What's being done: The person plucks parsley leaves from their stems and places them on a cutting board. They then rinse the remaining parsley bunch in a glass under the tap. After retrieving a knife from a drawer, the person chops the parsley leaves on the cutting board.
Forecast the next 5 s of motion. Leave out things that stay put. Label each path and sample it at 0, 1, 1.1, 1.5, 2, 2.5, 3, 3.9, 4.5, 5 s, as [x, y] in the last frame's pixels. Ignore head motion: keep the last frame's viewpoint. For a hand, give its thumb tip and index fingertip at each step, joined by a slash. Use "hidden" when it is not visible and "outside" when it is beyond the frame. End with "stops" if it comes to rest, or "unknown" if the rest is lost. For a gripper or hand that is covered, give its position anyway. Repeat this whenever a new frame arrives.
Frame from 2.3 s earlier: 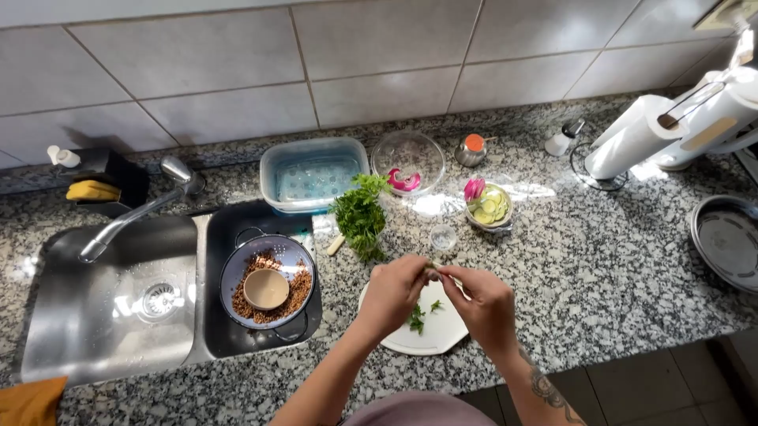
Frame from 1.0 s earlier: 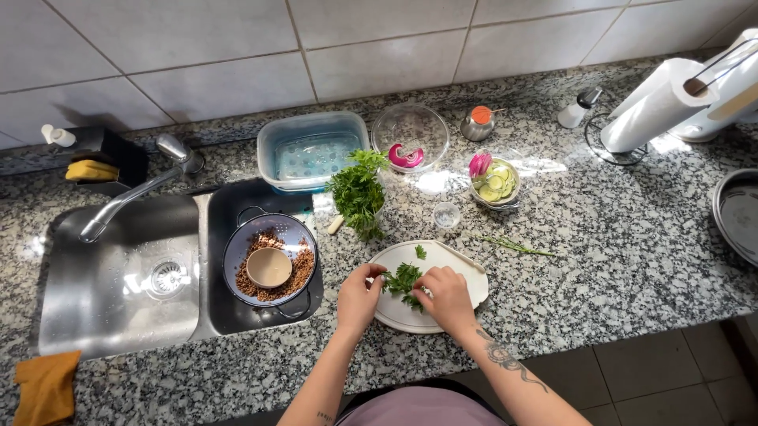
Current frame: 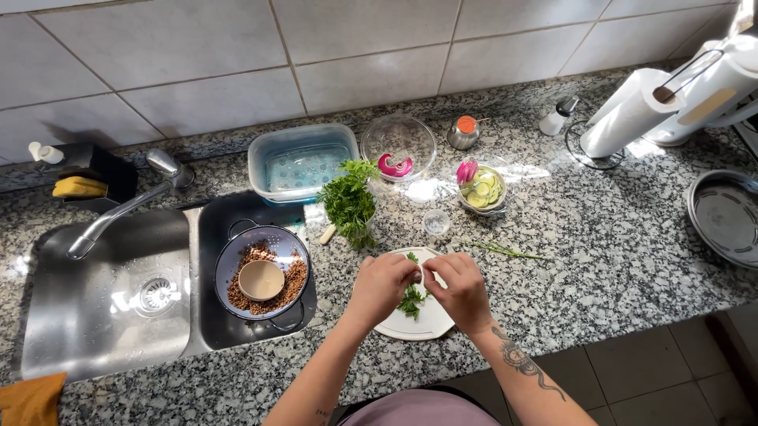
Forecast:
left hand: [419, 275]/[413, 276] [387, 280]/[379, 264] [362, 264]/[359, 258] [351, 195]/[351, 186] [361, 184]/[358, 182] [355, 190]/[358, 192] [358, 198]/[364, 199] [360, 185]/[349, 175] [373, 189]/[362, 185] [353, 187]/[354, 183]
right hand: [426, 268]/[423, 268] [418, 269]/[417, 246] [409, 241]/[409, 228] [362, 182]/[366, 176] [363, 194]/[368, 193] [364, 199]/[366, 188] [369, 184]/[371, 180] [370, 186]/[369, 184] [363, 191]/[363, 186] [361, 193]/[360, 185]

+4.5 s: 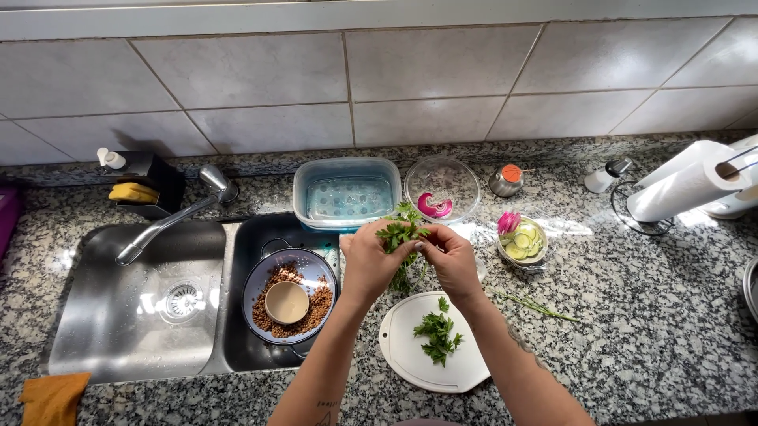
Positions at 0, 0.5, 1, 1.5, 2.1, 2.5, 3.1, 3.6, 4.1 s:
left hand: [422, 238]/[411, 231] [404, 235]/[406, 231] [393, 236]/[399, 244] [397, 270]/[402, 277] [455, 341]/[449, 338] [420, 268]/[423, 264] [401, 231]/[414, 221] [409, 227]/[409, 219] [395, 235]/[370, 199]
right hand: [411, 238]/[411, 232] [409, 239]/[409, 231] [408, 240]/[404, 239] [405, 239]/[405, 220] [560, 321]/[556, 316] [454, 273]/[461, 247] [439, 218]/[437, 216] [427, 216]/[426, 217] [430, 213]/[431, 204]

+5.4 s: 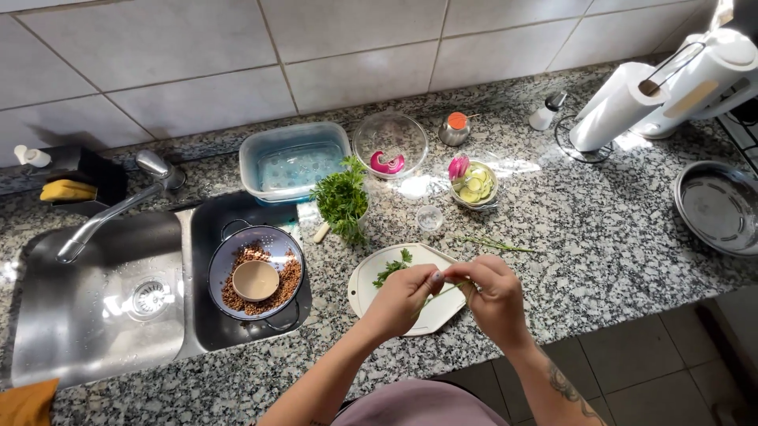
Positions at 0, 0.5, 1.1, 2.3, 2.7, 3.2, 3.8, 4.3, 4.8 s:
glass with parsley bunch: [342, 204] [342, 204] [342, 204] [110, 323] outside outside outside outside [3, 328]
thin parsley sprig: [445, 284] [481, 240] [497, 255] hidden hidden hidden hidden hidden hidden
left hand: [440, 272]/[437, 295] [403, 281]/[398, 289] [350, 251]/[310, 219] [86, 330]/[57, 291] outside outside outside outside/[27, 303] outside/[46, 303]
right hand: [447, 273]/[445, 273] [489, 257]/[495, 238] [377, 248]/[381, 209] [172, 342]/[163, 280] [41, 373]/[55, 308] outside outside [13, 387]/[59, 333] [25, 373]/[75, 325]

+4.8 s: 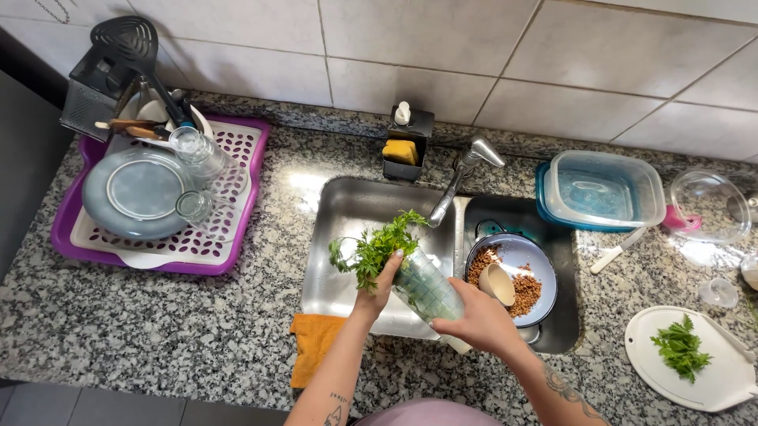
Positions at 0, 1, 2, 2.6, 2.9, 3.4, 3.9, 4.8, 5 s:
glass with parsley bunch: [406, 272] [407, 274] [404, 216] [411, 205] stops
left hand: [400, 254]/[395, 253] [396, 251]/[415, 267] [393, 242]/[400, 241] [397, 233]/[403, 230] [396, 237]/[399, 233] [397, 242]/[400, 236] [397, 241]/[400, 233] [397, 232]/[401, 225] [384, 242]/[396, 236]
right hand: [433, 324]/[442, 287] [435, 324]/[444, 295] [471, 229]/[469, 202] [487, 146]/[470, 139] [488, 147]/[472, 139] [489, 146]/[473, 137] [489, 146]/[473, 136] [491, 179]/[481, 139] [468, 249]/[463, 229]

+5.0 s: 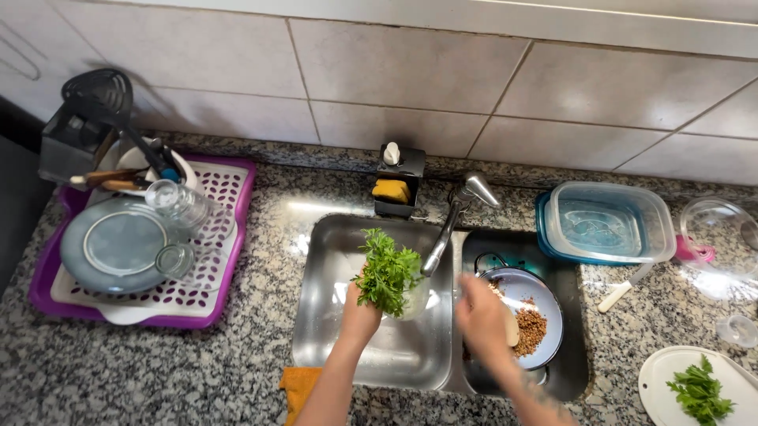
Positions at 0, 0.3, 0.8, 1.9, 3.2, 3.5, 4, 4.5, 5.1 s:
glass with parsley bunch: [392, 277] [396, 312] [385, 323] [265, 271] stops
left hand: [373, 294]/[385, 288] [397, 355]/[390, 307] [397, 377]/[329, 286] [391, 359]/[385, 342] outside outside outside outside outside
right hand: [463, 299]/[457, 277] [381, 349]/[405, 304] [376, 368]/[400, 307] outside outside outside outside outside outside

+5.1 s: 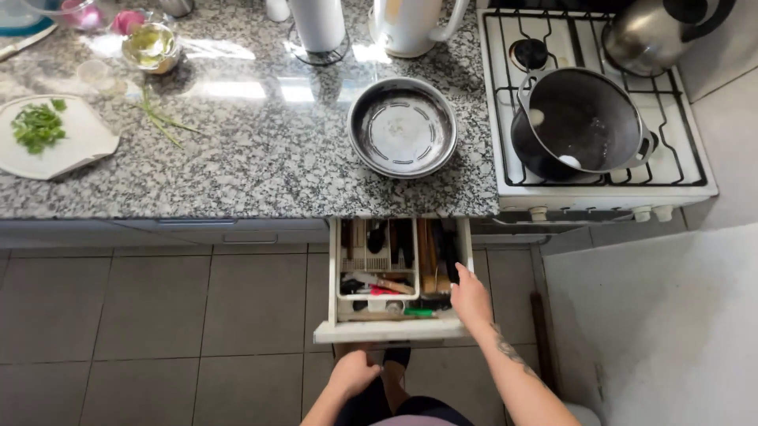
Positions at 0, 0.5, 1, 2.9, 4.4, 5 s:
white cutting board: [50, 136] [50, 136] [50, 136] [50, 136] [50, 136] [96, 142]
pile of parsley leaves: [38, 127] [38, 127] [38, 127] [38, 127] [38, 127] [76, 129]
white cutlery drawer: [397, 278] [398, 287] [348, 254] hidden hidden hidden
large black-handled knife: [449, 254] [463, 258] [376, 251] hidden [212, 140] [212, 140]
left hand: [377, 370]/[367, 377] [377, 355]/[378, 360] [338, 323]/[346, 305] outside outside [21, 175]/[48, 152]
right hand: [456, 284]/[459, 264] [469, 287]/[482, 290] [376, 316]/[379, 302] unknown

